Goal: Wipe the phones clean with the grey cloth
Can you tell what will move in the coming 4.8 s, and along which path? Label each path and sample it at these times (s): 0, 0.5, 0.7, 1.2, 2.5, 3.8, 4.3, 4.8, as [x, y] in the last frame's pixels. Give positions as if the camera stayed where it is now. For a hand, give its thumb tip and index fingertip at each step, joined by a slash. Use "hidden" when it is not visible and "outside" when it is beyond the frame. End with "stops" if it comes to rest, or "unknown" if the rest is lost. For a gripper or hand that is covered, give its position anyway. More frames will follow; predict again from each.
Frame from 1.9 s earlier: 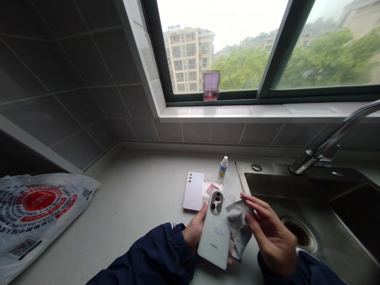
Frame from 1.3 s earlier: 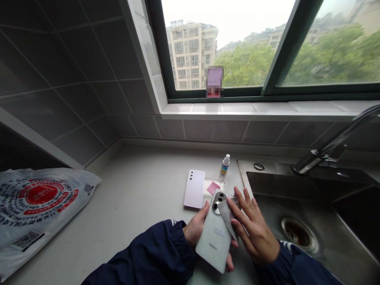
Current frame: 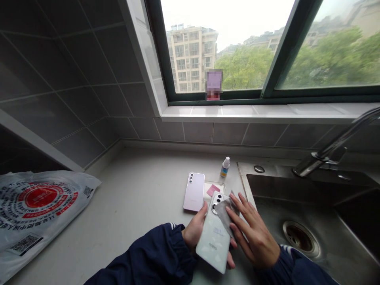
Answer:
white OPPO phone: [217, 233] [216, 233] [216, 232] [215, 230] [215, 231] [215, 232] [216, 245] [216, 236]
grey cloth: [226, 215] [224, 216] [224, 215] [215, 220] [220, 216] [221, 218] [222, 213] [221, 225]
left hand: [204, 202]/[239, 232] [204, 201]/[239, 224] [204, 201]/[238, 223] [204, 199]/[230, 209] [202, 198]/[231, 207] [202, 198]/[235, 213] [211, 207]/[238, 217] [204, 198]/[237, 216]
right hand: [236, 226]/[227, 210] [235, 228]/[225, 214] [234, 227]/[224, 212] [223, 256]/[211, 233] [230, 238]/[221, 216] [233, 237]/[220, 221] [227, 238]/[222, 210] [231, 245]/[218, 234]

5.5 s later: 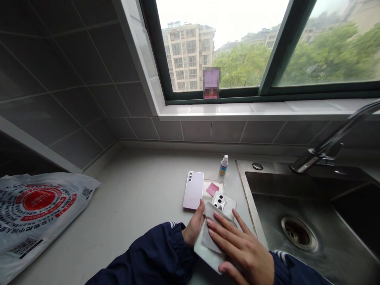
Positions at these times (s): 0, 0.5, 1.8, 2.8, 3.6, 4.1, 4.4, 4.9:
white OPPO phone: [216, 234] [216, 241] [215, 231] [218, 246] [217, 233] stops
grey cloth: [214, 228] [224, 208] [214, 220] [223, 211] [210, 227] [211, 223] stops
left hand: [203, 198]/[229, 211] [205, 202]/[243, 231] [203, 199]/[229, 206] [212, 209]/[237, 214] [201, 198]/[227, 217] [202, 198]/[225, 215] [201, 198]/[226, 213] [204, 199]/[227, 211]
right hand: [220, 265]/[209, 233] [230, 230]/[226, 203] [224, 240]/[215, 217] [227, 235]/[222, 208] [214, 284]/[203, 240] [215, 267]/[204, 235] [218, 262]/[206, 234] [221, 256]/[207, 231]

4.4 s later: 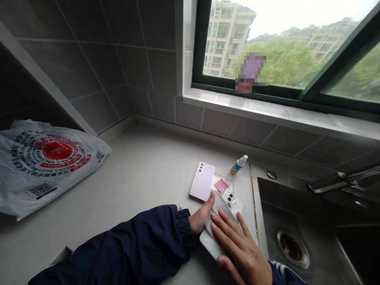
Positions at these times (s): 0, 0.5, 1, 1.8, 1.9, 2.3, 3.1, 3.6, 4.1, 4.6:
white OPPO phone: [223, 228] [223, 228] [222, 237] [221, 227] [222, 232] [221, 236] [220, 232] [220, 232] [221, 233] [223, 237]
grey cloth: [218, 215] [218, 214] [234, 207] [220, 217] [222, 221] [232, 210] [224, 217] [225, 216] [230, 209] [230, 211]
left hand: [211, 191]/[234, 212] [213, 192]/[237, 211] [220, 199]/[246, 216] [215, 195]/[240, 217] [218, 196]/[241, 219] [221, 198]/[243, 213] [219, 197]/[239, 214] [219, 197]/[242, 215] [219, 196]/[248, 219] [217, 197]/[246, 216]
right hand: [220, 255]/[212, 226] [223, 249]/[214, 224] [236, 227]/[235, 204] [219, 264]/[214, 225] [218, 269]/[213, 229] [228, 237]/[226, 210] [224, 253]/[219, 220] [224, 248]/[219, 218] [234, 230]/[229, 206] [237, 232]/[231, 209]

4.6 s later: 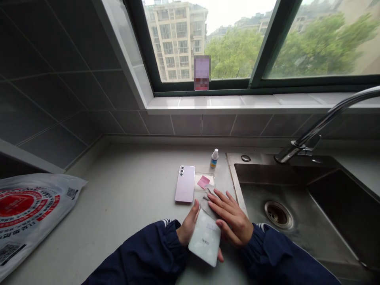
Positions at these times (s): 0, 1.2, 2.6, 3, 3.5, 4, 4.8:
white OPPO phone: [207, 231] [206, 229] [206, 219] stops
grey cloth: [210, 205] [210, 205] [202, 228] [202, 218] [200, 230] [205, 210] [210, 201]
left hand: [197, 197]/[225, 204] [198, 197]/[226, 206] [196, 194]/[222, 208] [197, 194]/[221, 205] [197, 193]/[219, 205] [197, 193]/[218, 200] [198, 193]/[221, 199]
right hand: [219, 222]/[209, 203] [218, 224]/[209, 205] [203, 259]/[193, 231] [207, 244]/[197, 224] [204, 260]/[194, 231] [210, 242]/[201, 219] [215, 224]/[207, 205]

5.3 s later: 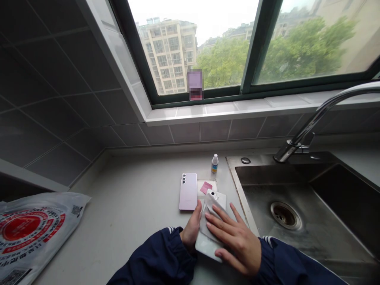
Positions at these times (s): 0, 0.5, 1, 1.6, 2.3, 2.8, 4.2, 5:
grey cloth: [211, 217] [206, 238] [208, 223] [204, 245] [205, 233] [205, 232] [204, 233] [203, 235]
left hand: [201, 200]/[224, 207] [197, 199]/[225, 214] [200, 198]/[224, 208] [195, 197]/[224, 213] [194, 198]/[221, 207] [195, 197]/[222, 208] [195, 199]/[226, 213] [195, 199]/[226, 216]
right hand: [216, 253]/[206, 226] [214, 274]/[205, 260] [218, 250]/[207, 230] outside/[199, 259] [215, 255]/[206, 247] [214, 255]/[206, 241] [212, 255]/[203, 243] [209, 256]/[202, 245]

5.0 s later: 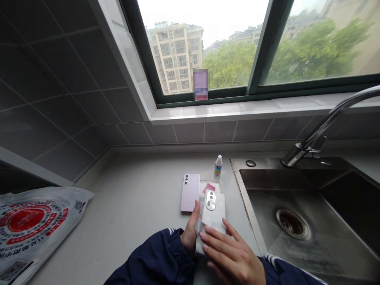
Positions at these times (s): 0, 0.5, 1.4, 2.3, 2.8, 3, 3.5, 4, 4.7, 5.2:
white OPPO phone: [212, 223] [211, 222] [212, 222] [213, 228] [215, 236] [215, 236] [214, 235] [213, 240] [214, 239] [212, 227]
grey cloth: [204, 238] [205, 235] [204, 236] [212, 220] [216, 210] [217, 208] [212, 224] [218, 212] [215, 212] [203, 246]
left hand: [197, 200]/[230, 220] [195, 199]/[224, 215] [197, 200]/[227, 215] [202, 201]/[226, 207] [204, 206]/[236, 250] [206, 204]/[237, 235] [204, 204]/[240, 230] [204, 206]/[235, 256] [205, 203]/[229, 213] [197, 200]/[228, 220]
right hand: [211, 261]/[203, 249] [212, 265]/[203, 243] [213, 272]/[204, 246] [222, 236]/[209, 218] [226, 222]/[217, 202] [225, 223]/[217, 202] [221, 233]/[210, 215] [227, 219]/[222, 198] [219, 248]/[208, 221] outside/[198, 255]

